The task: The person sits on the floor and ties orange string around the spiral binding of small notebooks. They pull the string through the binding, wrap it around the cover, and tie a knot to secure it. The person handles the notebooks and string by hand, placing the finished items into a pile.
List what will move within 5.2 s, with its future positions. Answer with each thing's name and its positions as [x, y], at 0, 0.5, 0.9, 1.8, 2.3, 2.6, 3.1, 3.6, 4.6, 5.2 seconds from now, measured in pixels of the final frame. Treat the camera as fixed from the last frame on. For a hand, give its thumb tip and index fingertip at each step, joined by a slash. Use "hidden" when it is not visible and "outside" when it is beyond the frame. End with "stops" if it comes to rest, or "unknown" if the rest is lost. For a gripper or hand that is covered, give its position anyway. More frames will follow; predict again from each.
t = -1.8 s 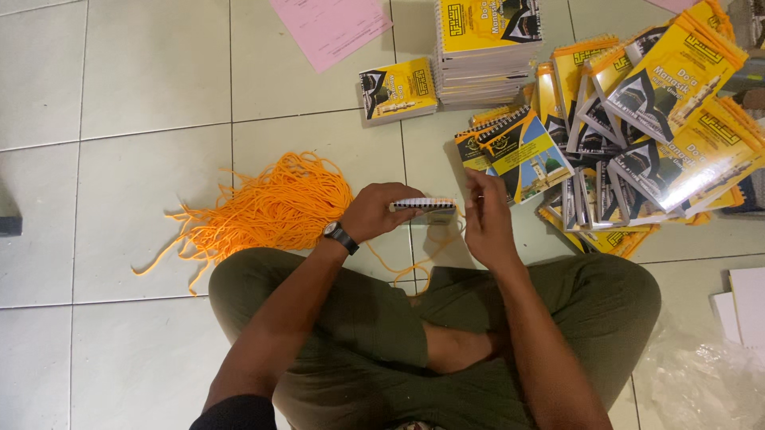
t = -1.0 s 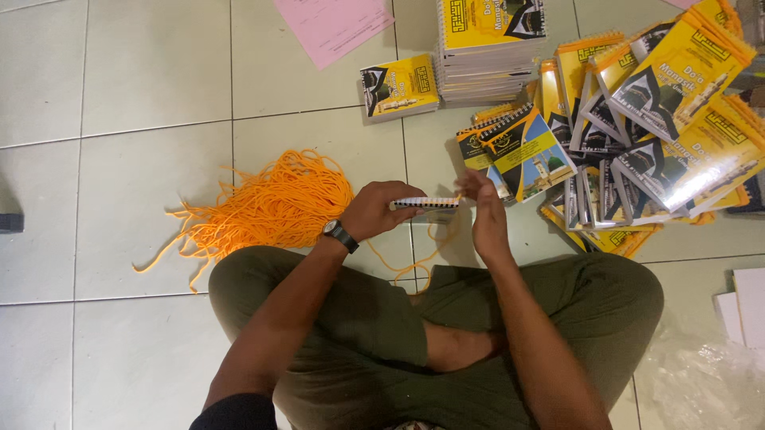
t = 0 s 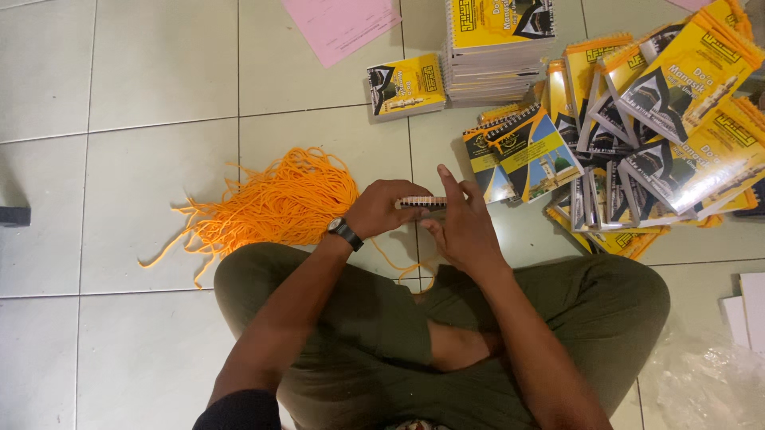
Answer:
small spiral notebook: [426, 207] [422, 203] [421, 202] [428, 180] stops
orange string: [414, 268] [407, 268] [407, 268] [392, 137] [410, 157] [408, 159] [405, 171] [400, 171] [400, 170] [404, 166]
left hand: [423, 209]/[431, 190] [394, 197]/[396, 193] [393, 200]/[397, 184] [308, 136]/[305, 140] [382, 169]/[383, 157] [405, 181]/[406, 178] [433, 197]/[438, 197] [440, 201]/[444, 200] [441, 208]/[439, 198] [433, 204]/[435, 211]
right hand: [424, 218]/[445, 171] [448, 222]/[443, 169] [448, 201]/[443, 167] [456, 193]/[471, 157] [394, 257]/[380, 239] [447, 220]/[441, 213] [437, 206]/[438, 203] [437, 213]/[436, 215] [450, 204]/[448, 198] [439, 210]/[437, 215]

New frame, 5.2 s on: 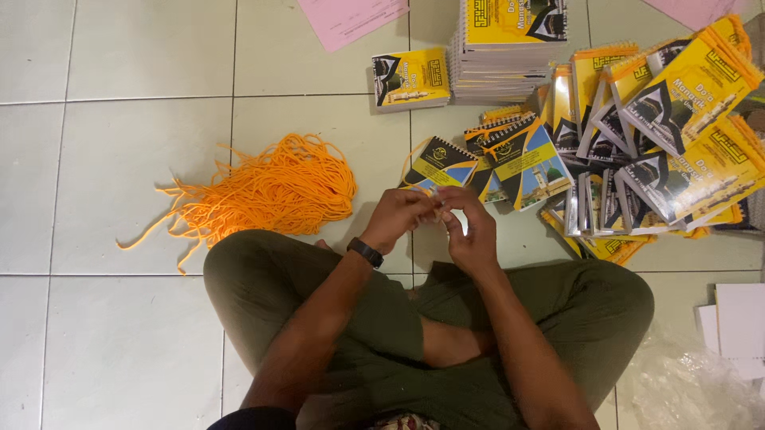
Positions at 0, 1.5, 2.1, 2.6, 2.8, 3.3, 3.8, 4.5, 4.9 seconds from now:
small spiral notebook: [440, 167] [440, 167] [440, 167] [440, 167] [440, 167] [440, 167] [435, 180] [354, 232] [404, 426]
orange string: [409, 160] [434, 175] [440, 177] [442, 174] [443, 177] [445, 180] [459, 193] [519, 242] [452, 304]
left hand: [435, 201]/[436, 208] [439, 202]/[444, 193] [445, 205]/[443, 203] [438, 202]/[435, 201] [434, 202]/[429, 207] [444, 222]/[443, 218] [435, 176]/[416, 145] [374, 199]/[383, 190] [459, 387]/[471, 372]
right hand: [443, 207]/[440, 213] [444, 206]/[444, 201] [453, 205]/[445, 203] [447, 203]/[447, 199] [443, 204]/[443, 204] [452, 207]/[450, 217] [486, 206]/[475, 219] [608, 245]/[610, 259] [432, 190]/[433, 196]

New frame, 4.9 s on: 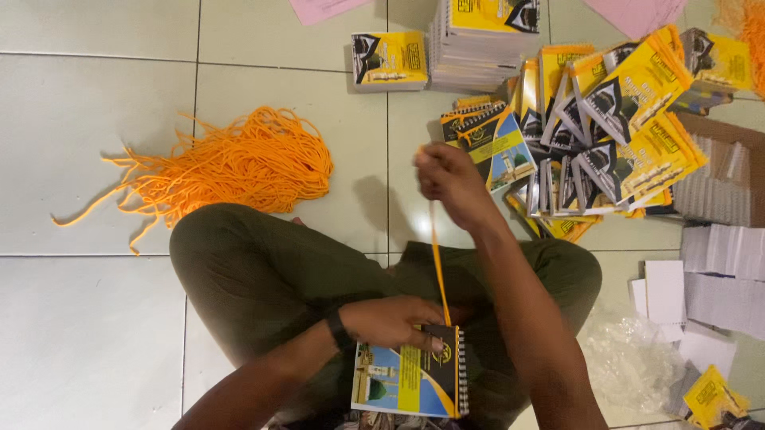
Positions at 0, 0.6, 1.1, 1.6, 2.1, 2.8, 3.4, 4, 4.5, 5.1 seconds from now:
small spiral notebook: [409, 371] [401, 284] [398, 305] [389, 298] [387, 311] [386, 316] [386, 315] [391, 312] [391, 306] [388, 294]
orange string: [439, 269] [424, 270] [406, 248] [384, 264] [361, 277] [365, 281] [368, 285] [371, 282] [372, 279] [362, 297]
left hand: [449, 342]/[456, 331] [397, 264]/[407, 242] [412, 256]/[398, 244] [377, 280]/[380, 234] [366, 281]/[366, 258] [360, 278]/[362, 269] [366, 292]/[371, 278] [352, 283]/[358, 293] [354, 287]/[358, 297] [382, 268]/[389, 259]
right hand: [421, 159]/[423, 164] [449, 222]/[449, 216] [403, 252]/[405, 244] [385, 266]/[381, 256] [366, 282]/[361, 273] [375, 287]/[376, 276] [377, 285]/[389, 291] [360, 302]/[388, 263] [361, 296]/[379, 278] [364, 308]/[376, 289]

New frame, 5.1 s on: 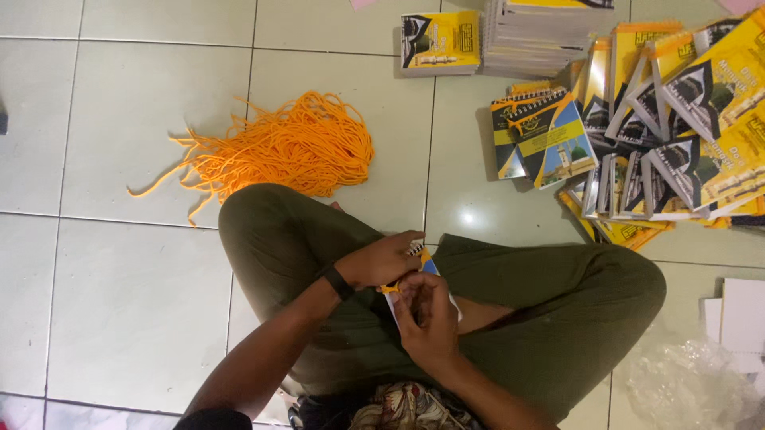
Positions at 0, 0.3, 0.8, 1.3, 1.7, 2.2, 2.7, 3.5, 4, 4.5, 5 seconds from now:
small spiral notebook: [418, 287] [428, 256] [435, 248] [430, 242] [427, 241] [461, 223] [566, 126] [558, 128] stops
orange string: [393, 287] [394, 279] [406, 275] [407, 240] [432, 241] [435, 185] [550, 86] [546, 92] stops
orange string: hidden hidden hidden hidden hidden hidden hidden hidden [401, 199] [414, 264] [422, 209]
left hand: [416, 259]/[425, 250] [408, 232]/[410, 206] [414, 226]/[414, 201] [408, 233]/[408, 211] [408, 213]/[399, 187] [431, 197]/[434, 173] [331, 171]/[322, 170] [341, 159]/[344, 161] [473, 236]/[479, 227] [365, 231]/[373, 230] [339, 207]/[345, 207]
right hand: [394, 297]/[409, 280] [395, 290]/[403, 276] [402, 284]/[412, 252] [404, 286]/[412, 264] [455, 250]/[446, 237] [481, 235]/[499, 214] [563, 156]/[626, 136] [561, 155]/[598, 143] [424, 227]/[423, 210] [480, 207]/[472, 187] [489, 209]/[475, 204]

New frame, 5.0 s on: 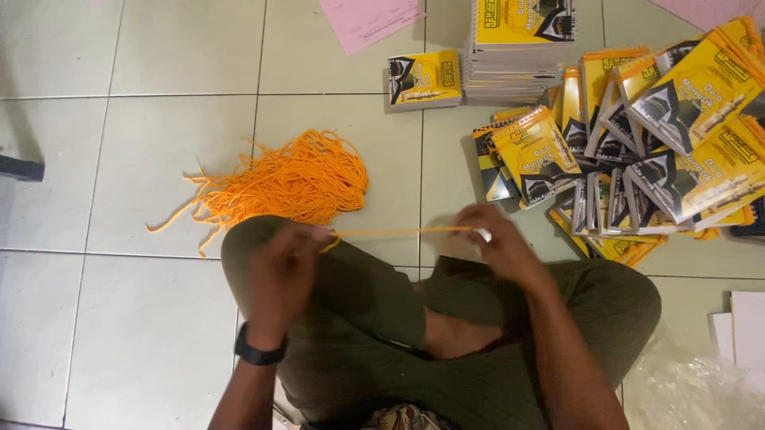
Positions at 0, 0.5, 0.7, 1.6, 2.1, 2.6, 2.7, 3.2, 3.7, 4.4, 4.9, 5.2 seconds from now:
small spiral notebook: [423, 78] [423, 78] [423, 78] [421, 86] [423, 169] [437, 176] [442, 180] [446, 179] [441, 173] [446, 180] stops
orange string: [400, 232] [438, 267] [427, 266] [428, 260] stops
left hand: [318, 233]/[324, 233] [417, 239]/[409, 218] [422, 135]/[410, 106] [416, 134]/[406, 70] [431, 171]/[407, 143] [432, 184]/[433, 167] [436, 183]/[438, 170] [441, 181]/[441, 168] [434, 172]/[434, 162] [440, 179]/[442, 168] stops
right hand: [469, 230]/[454, 226] [570, 183]/[563, 160] [515, 195]/[534, 162] [486, 196]/[483, 197] [491, 195]/[486, 185] [501, 182]/[503, 177] [503, 178]/[506, 172] [513, 179]/[512, 174] [503, 189]/[501, 185] [490, 180]/[493, 177] [486, 182]/[483, 172] [488, 184]/[489, 167]

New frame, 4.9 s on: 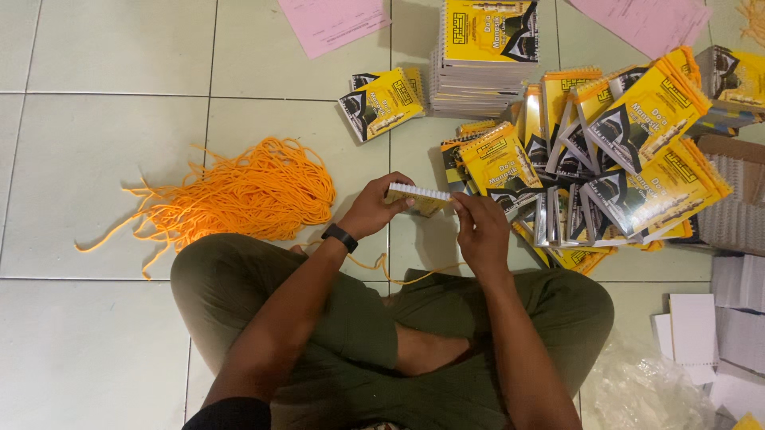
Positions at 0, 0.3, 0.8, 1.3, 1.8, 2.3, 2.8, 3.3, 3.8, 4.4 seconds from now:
right hand: [458, 201]/[455, 191] [459, 203]/[461, 186] [458, 207]/[461, 189] [464, 201]/[466, 174] [460, 205]/[459, 177] [441, 210]/[457, 175] [466, 215]/[467, 182] [456, 215]/[474, 194] [462, 219]/[468, 190] [464, 212]/[461, 208]

